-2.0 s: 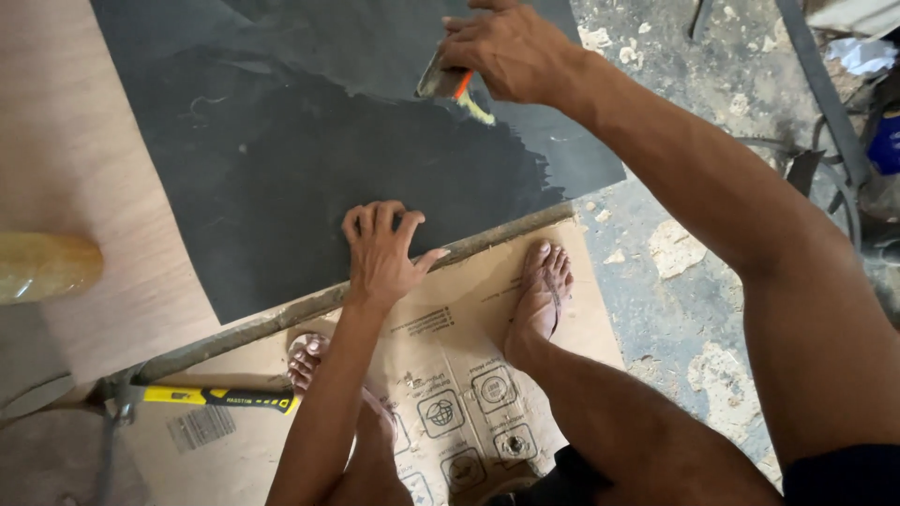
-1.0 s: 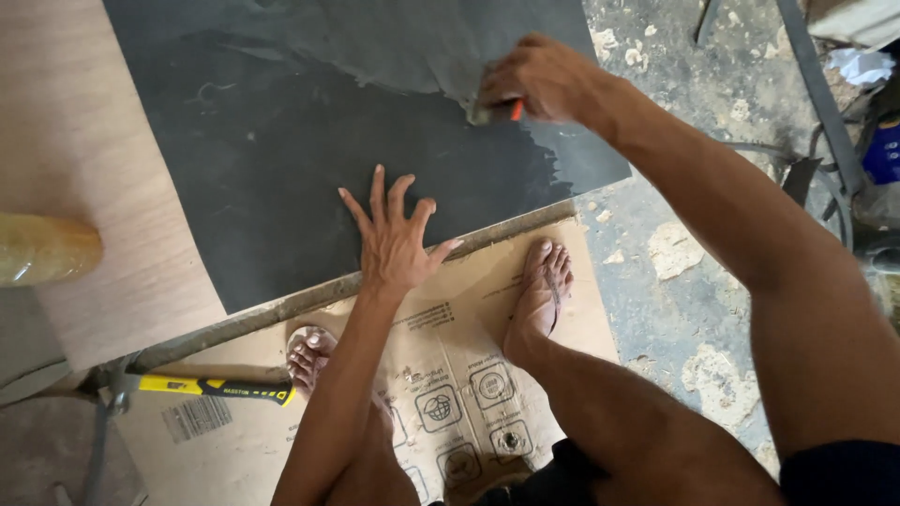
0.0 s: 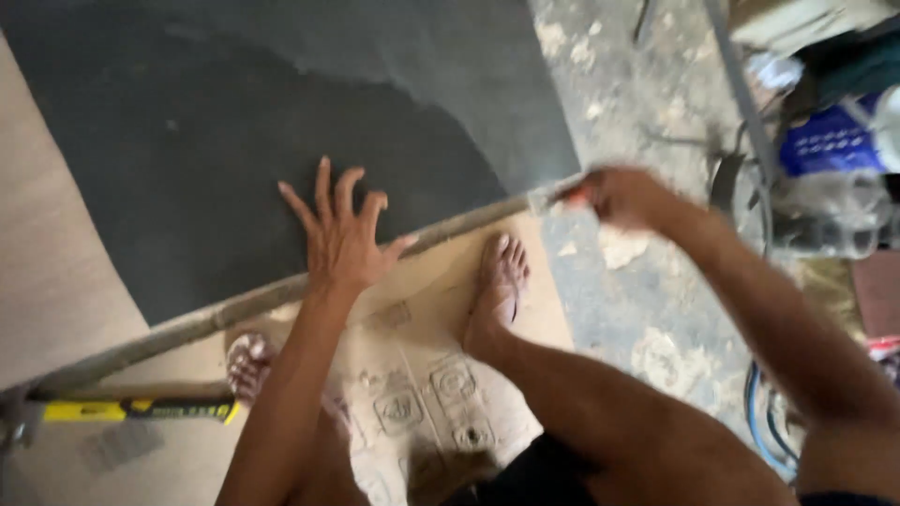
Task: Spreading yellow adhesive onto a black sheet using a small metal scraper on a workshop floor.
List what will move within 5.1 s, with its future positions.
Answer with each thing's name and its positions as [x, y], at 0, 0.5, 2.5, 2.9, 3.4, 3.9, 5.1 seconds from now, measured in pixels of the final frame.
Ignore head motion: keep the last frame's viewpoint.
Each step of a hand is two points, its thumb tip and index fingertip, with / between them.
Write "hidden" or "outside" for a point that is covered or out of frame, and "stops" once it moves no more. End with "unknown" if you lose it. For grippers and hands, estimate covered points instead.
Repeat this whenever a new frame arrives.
metal scraper with orange grip: [560, 197] [392, 78] [341, 43] [417, 196] [397, 110] [420, 168] [387, 163]
left hand: [394, 241]/[373, 205] [391, 244]/[367, 208] [366, 252]/[360, 213] [370, 252]/[345, 212] [333, 269]/[324, 221] [327, 267]/[314, 225] [321, 268]/[309, 222]
right hand: [573, 196]/[547, 197] [420, 75]/[382, 77] [382, 22]/[382, 33] [440, 183]/[407, 191] [411, 111]/[392, 111] [450, 164]/[414, 164] [416, 167]/[390, 161]

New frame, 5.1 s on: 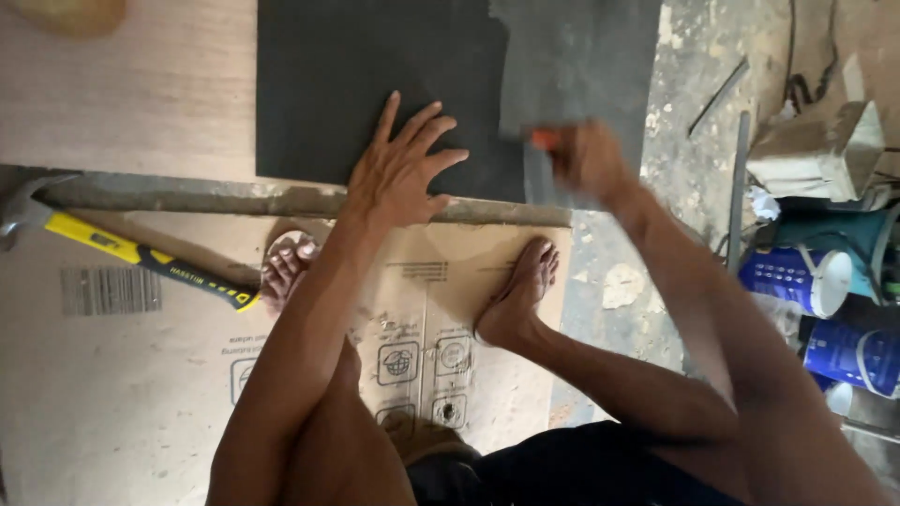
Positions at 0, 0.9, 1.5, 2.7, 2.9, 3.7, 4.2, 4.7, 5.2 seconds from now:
metal scraper with orange grip: [532, 136] [493, 23] [488, 261] [473, 182] [477, 232] [650, 215] [538, 289] [515, 287] [519, 288]
plastic bottle of yellow adhesive: [67, 14] [67, 14] [67, 14] [67, 14] [67, 14] [67, 14] outside outside outside
left hand: [448, 197]/[463, 151] [444, 200]/[459, 156] [445, 204]/[437, 146] [410, 201]/[417, 155] [407, 205]/[412, 158] [232, 163]/[197, 129] outside outside outside
right hand: [556, 151]/[534, 136] [519, 40]/[505, 24] [496, 262]/[480, 259] [494, 194]/[478, 184] [491, 257]/[485, 245] [672, 230]/[636, 204] [549, 295]/[527, 297] [526, 291]/[513, 293] [529, 291]/[520, 303]

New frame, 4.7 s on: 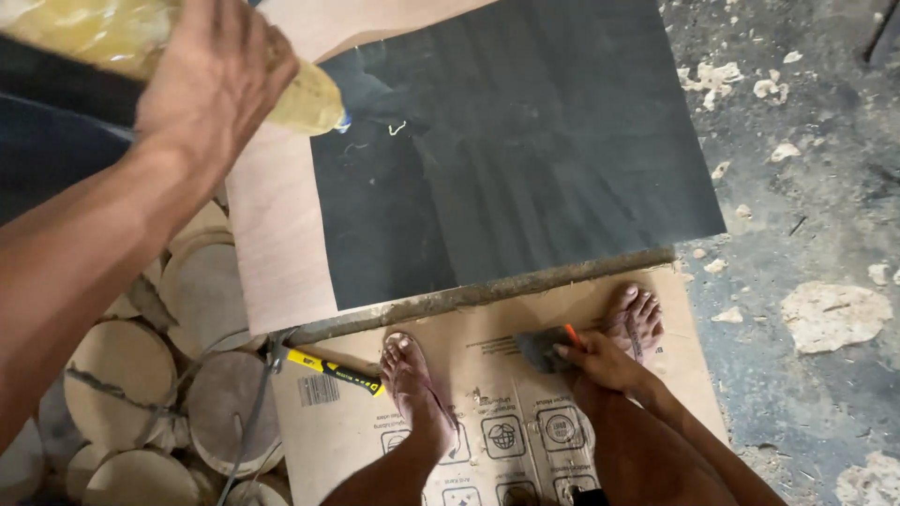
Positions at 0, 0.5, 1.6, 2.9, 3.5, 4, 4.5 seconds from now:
metal scraper with orange grip: [548, 347] [551, 348] [558, 338] [561, 339] [556, 316] [392, 99] [405, 144]
plastic bottle of yellow adhesive: [176, 49] [242, 23] [301, 49] [137, 132] [134, 292] stops
left hand: [194, 88]/[246, 19] [330, 49]/[318, 24] [321, 65]/[341, 37] [199, 156]/[124, 136] [306, 263]/[265, 268] [396, 302]/[392, 291] [394, 303]/[385, 291]
right hand: [559, 350]/[552, 353] [560, 350]/[561, 363] [567, 338]/[555, 340] [567, 337]/[557, 326] [570, 315]/[567, 309] [410, 96]/[417, 92] unknown

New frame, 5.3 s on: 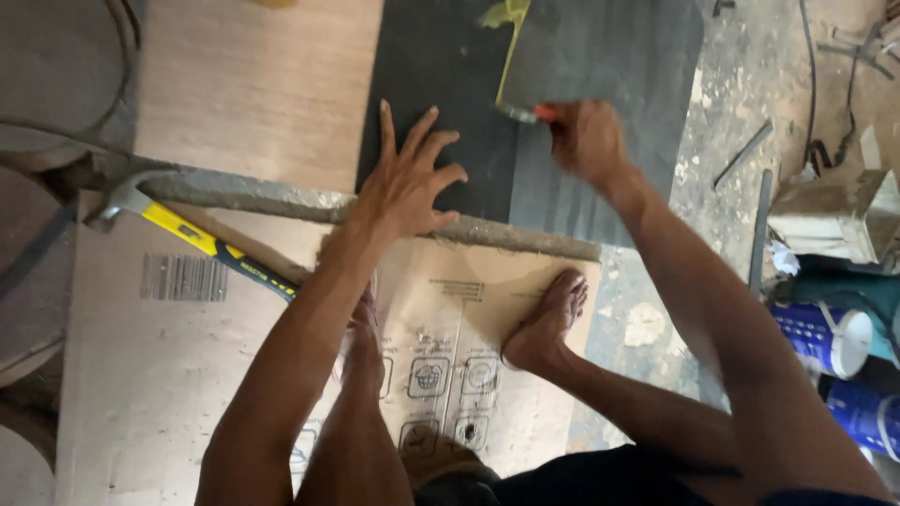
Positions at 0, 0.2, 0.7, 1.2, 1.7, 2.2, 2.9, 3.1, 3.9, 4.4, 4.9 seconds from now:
metal scraper with orange grip: [526, 112] [508, 223] outside [501, 9] [471, 259] [451, 132] [639, 104] [558, 14] [573, 119] [572, 207] [645, 291]
left hand: [454, 215]/[458, 178] [452, 216]/[457, 180] [415, 212]/[431, 168] [416, 212]/[432, 170] [407, 213]/[425, 171] [380, 207]/[393, 162] [411, 160]/[360, 107] [414, 155]/[358, 95] [421, 150]/[370, 98] [428, 156]/[382, 113] [419, 103]/[383, 98]
right hand: [557, 123]/[549, 130] [544, 237]/[511, 229] [548, 35]/outside [541, 31]/[536, 35] [500, 262]/[482, 247] [486, 147]/[462, 116] [647, 114]/[654, 129] [585, 42]/[566, 13] [596, 152]/[575, 118] [595, 221]/[569, 214] [664, 301]/[652, 287]

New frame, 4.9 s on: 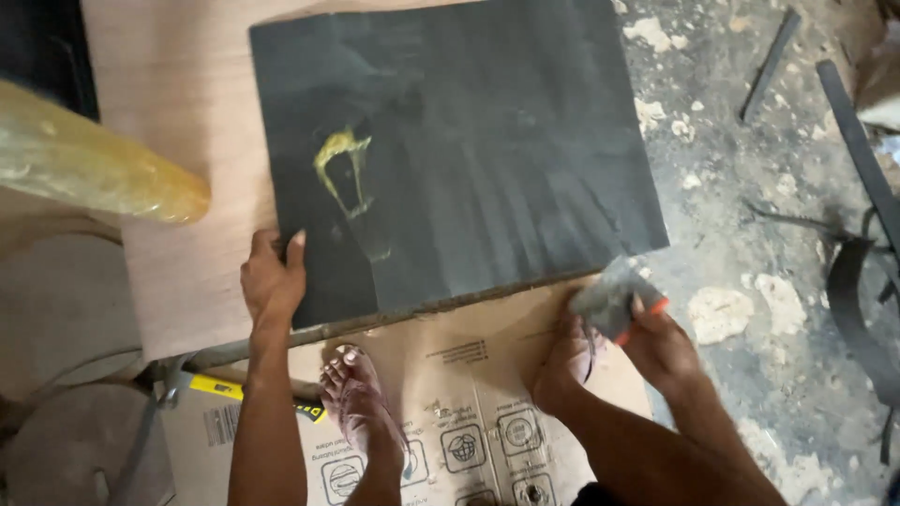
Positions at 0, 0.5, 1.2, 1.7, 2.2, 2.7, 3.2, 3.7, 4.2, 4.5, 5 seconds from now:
metal scraper with orange grip: [619, 299] [750, 172] [720, 80] [577, 323] [600, 287] [601, 282] [602, 283] [666, 226] [576, 182] [521, 206] [564, 176]
black rectangular sheet: [453, 152] [459, 167] [465, 107] [483, 111] [493, 106] [498, 108] [483, 131] stops
left hand: [297, 235]/[277, 240] [334, 327]/[313, 321] [520, 355]/[518, 348] [495, 278]/[488, 265] [527, 268]/[523, 258] [533, 263]/[527, 257] [539, 261]/[533, 261] [533, 262]/[530, 262] [488, 265]/[488, 263] stops
right hand: [640, 305]/[629, 291] [767, 189]/[762, 159] [742, 86]/[747, 88] [580, 325]/[573, 315] [609, 286]/[602, 283] [611, 279]/[614, 285] [611, 279]/[614, 288] [653, 234]/[651, 225] [603, 188]/[567, 183] [543, 230]/[511, 223] [574, 197]/[560, 191]

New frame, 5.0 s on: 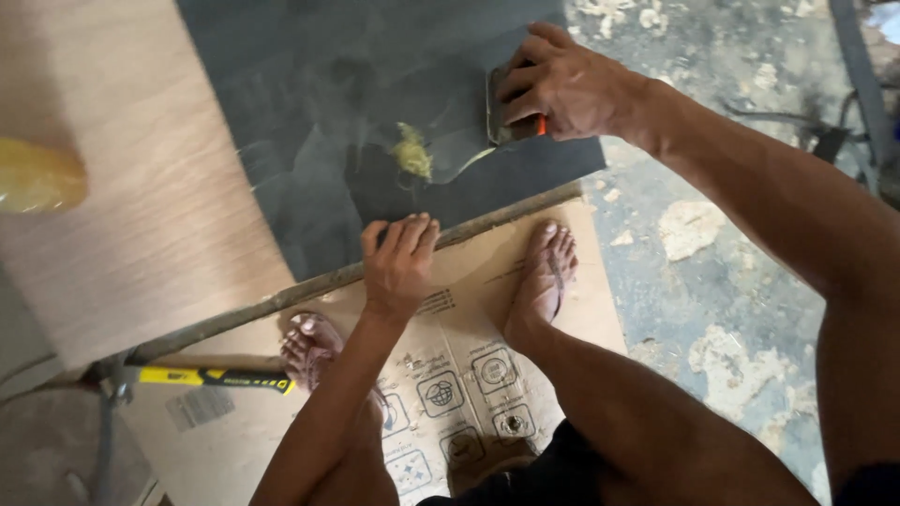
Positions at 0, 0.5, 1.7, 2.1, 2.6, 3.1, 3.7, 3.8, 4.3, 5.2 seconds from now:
metal scraper with orange grip: [512, 108] [577, 94] [663, 133] [585, 146] [563, 115] [606, 99] [564, 137] [560, 124] [629, 216] [580, 233]
right hand: [526, 133]/[509, 128] [599, 125]/[564, 106] [654, 145]/[651, 149] [589, 149]/[578, 144] [560, 133]/[549, 128] [634, 109]/[600, 97] [606, 120]/[565, 131] [594, 105]/[553, 126] [656, 208]/[627, 207] [592, 220]/[572, 224]

